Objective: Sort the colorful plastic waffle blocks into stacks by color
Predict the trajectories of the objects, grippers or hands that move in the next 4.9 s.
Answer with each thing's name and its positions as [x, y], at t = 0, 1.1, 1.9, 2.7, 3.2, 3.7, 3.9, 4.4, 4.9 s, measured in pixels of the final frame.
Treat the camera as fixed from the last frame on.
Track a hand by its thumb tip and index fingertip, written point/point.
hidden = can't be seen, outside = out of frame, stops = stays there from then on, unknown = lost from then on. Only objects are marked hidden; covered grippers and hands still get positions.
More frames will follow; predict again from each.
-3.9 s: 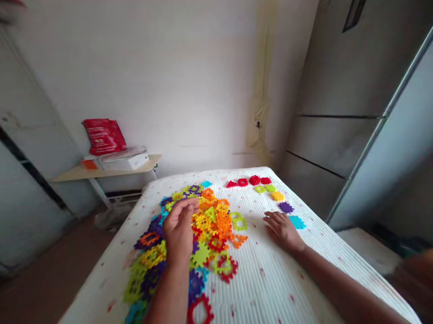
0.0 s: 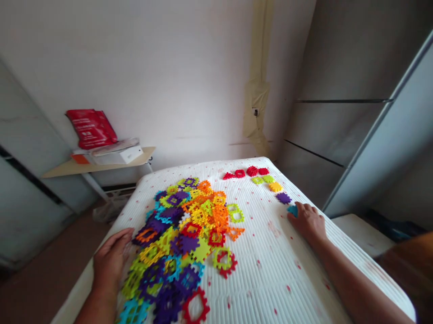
red cut-out waffle block: [191, 230] [193, 230] [198, 221] [236, 180] [238, 172] stops
lime green cut-out waffle block: [223, 257] [223, 257] [223, 257] [223, 257] hidden hidden hidden [217, 238] [206, 232]
right hand: [292, 213]/[295, 204] [276, 219]/[272, 215] [251, 226]/[244, 216] [233, 185]/[236, 176] [237, 175]/[242, 172] [235, 174]/[241, 171] [234, 175]/[238, 171] [235, 198]/[232, 196] [235, 204]/[231, 203]

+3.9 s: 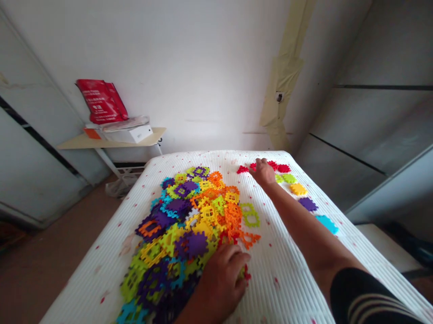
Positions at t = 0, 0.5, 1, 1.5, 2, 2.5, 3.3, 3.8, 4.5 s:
lime green cut-out waffle block: hidden [230, 248] [218, 236] stops
red round-hole waffle block: [246, 274] [246, 274] [240, 278] [239, 262] [227, 247] [224, 233] [223, 238] [219, 242] [257, 166]
left hand: [239, 280]/[251, 264] [226, 246]/[223, 227] [237, 265]/[239, 263] [233, 265]/[243, 253] [220, 240]/[218, 231] [218, 237]/[211, 224] [214, 235]/[210, 221] [207, 237]/[202, 214] [218, 239]/[206, 216]
right hand: [251, 170]/[256, 166] [252, 199]/[248, 195] [251, 204]/[246, 202] [251, 204]/[247, 203] [252, 204]/[247, 203] [243, 210]/[237, 209] [226, 247]/[222, 241] [223, 262]/[216, 229] [261, 171]/[254, 161]

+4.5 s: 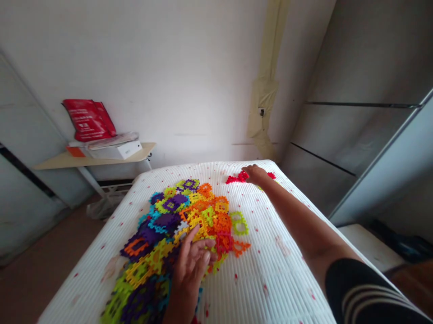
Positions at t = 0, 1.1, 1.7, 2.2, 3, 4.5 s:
red open-frame waffle block: outside outside outside [224, 265] [246, 209] [243, 176]
left hand: [205, 248]/[195, 227] [197, 249]/[192, 232] outside unknown
right hand: [248, 179]/[241, 171] [244, 181]/[239, 172] [229, 246]/[225, 235] [229, 245]/[224, 227] [256, 216]/[253, 204] [244, 179]/[249, 175]

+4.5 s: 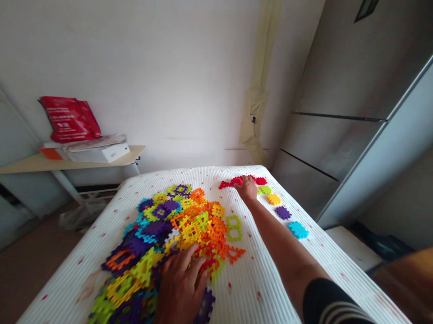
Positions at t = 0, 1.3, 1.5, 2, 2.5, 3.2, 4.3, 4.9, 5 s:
red open-frame waffle block: [237, 181] [227, 181] [229, 181] [233, 180] [237, 180] stops
red arch-hole waffle block: hidden hidden hidden hidden [204, 260] [204, 261] [198, 256] [246, 180] [247, 179]
left hand: [200, 269]/[205, 260] [200, 269]/[204, 260] [200, 269]/[204, 261] [199, 270]/[204, 261] [178, 271]/[193, 258] [189, 265]/[197, 253] [193, 263]/[186, 259] [188, 262]/[183, 250] [187, 262]/[182, 250]
right hand: [237, 184]/[242, 180] [227, 184]/[222, 180] [224, 187]/[219, 184] [224, 185]/[222, 185] [218, 202]/[215, 198] [207, 272]/[201, 244] [197, 272]/[197, 242] [236, 183]/[243, 180] [234, 182]/[243, 180]

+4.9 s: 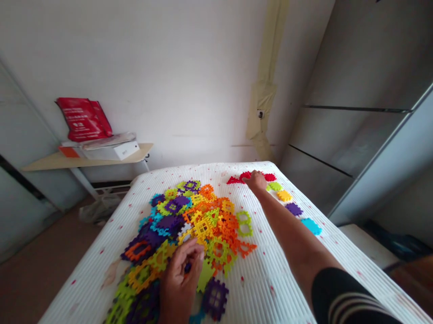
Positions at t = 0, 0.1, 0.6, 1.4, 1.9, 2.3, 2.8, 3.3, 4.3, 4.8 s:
purple solid waffle block: hidden hidden hidden hidden [193, 257] [193, 257] [193, 257] [230, 290] [243, 283] [249, 281]
left hand: [202, 254]/[196, 243] [202, 255]/[196, 243] [201, 255]/[196, 244] [208, 264]/[215, 261] [105, 256]/[109, 247] [114, 253]/[119, 247] [163, 252]/[167, 236] [188, 258]/[196, 242] [172, 249]/[175, 232] [175, 256]/[184, 250]
right hand: [244, 179]/[252, 176] [243, 178]/[251, 176] [241, 179]/[250, 175] [244, 211]/[243, 214] [243, 211]/[244, 214] [243, 211]/[244, 214] [243, 211]/[244, 214] [244, 211]/[244, 214] [209, 298]/[195, 271] [232, 249]/[226, 242]

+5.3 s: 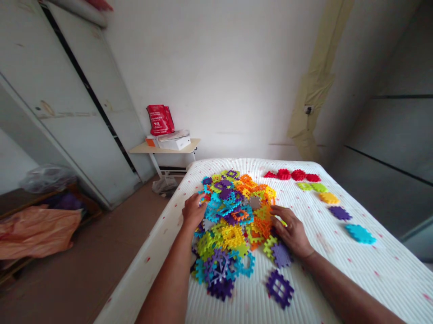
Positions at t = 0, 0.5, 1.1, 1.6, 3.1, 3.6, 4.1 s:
red four-pane waffle block: [206, 196] [215, 200] [233, 208] [261, 227] [305, 201] [318, 174] [312, 171]
left hand: [205, 203]/[206, 196] [209, 193]/[208, 193] [221, 204]/[218, 200] [247, 221]/[240, 209] unknown
right hand: [274, 219]/[270, 215] [273, 219]/[269, 218] [273, 221]/[268, 217] [252, 244]/[250, 220] [298, 205]/[305, 202] [308, 180]/[313, 174] [301, 175]/[304, 173]

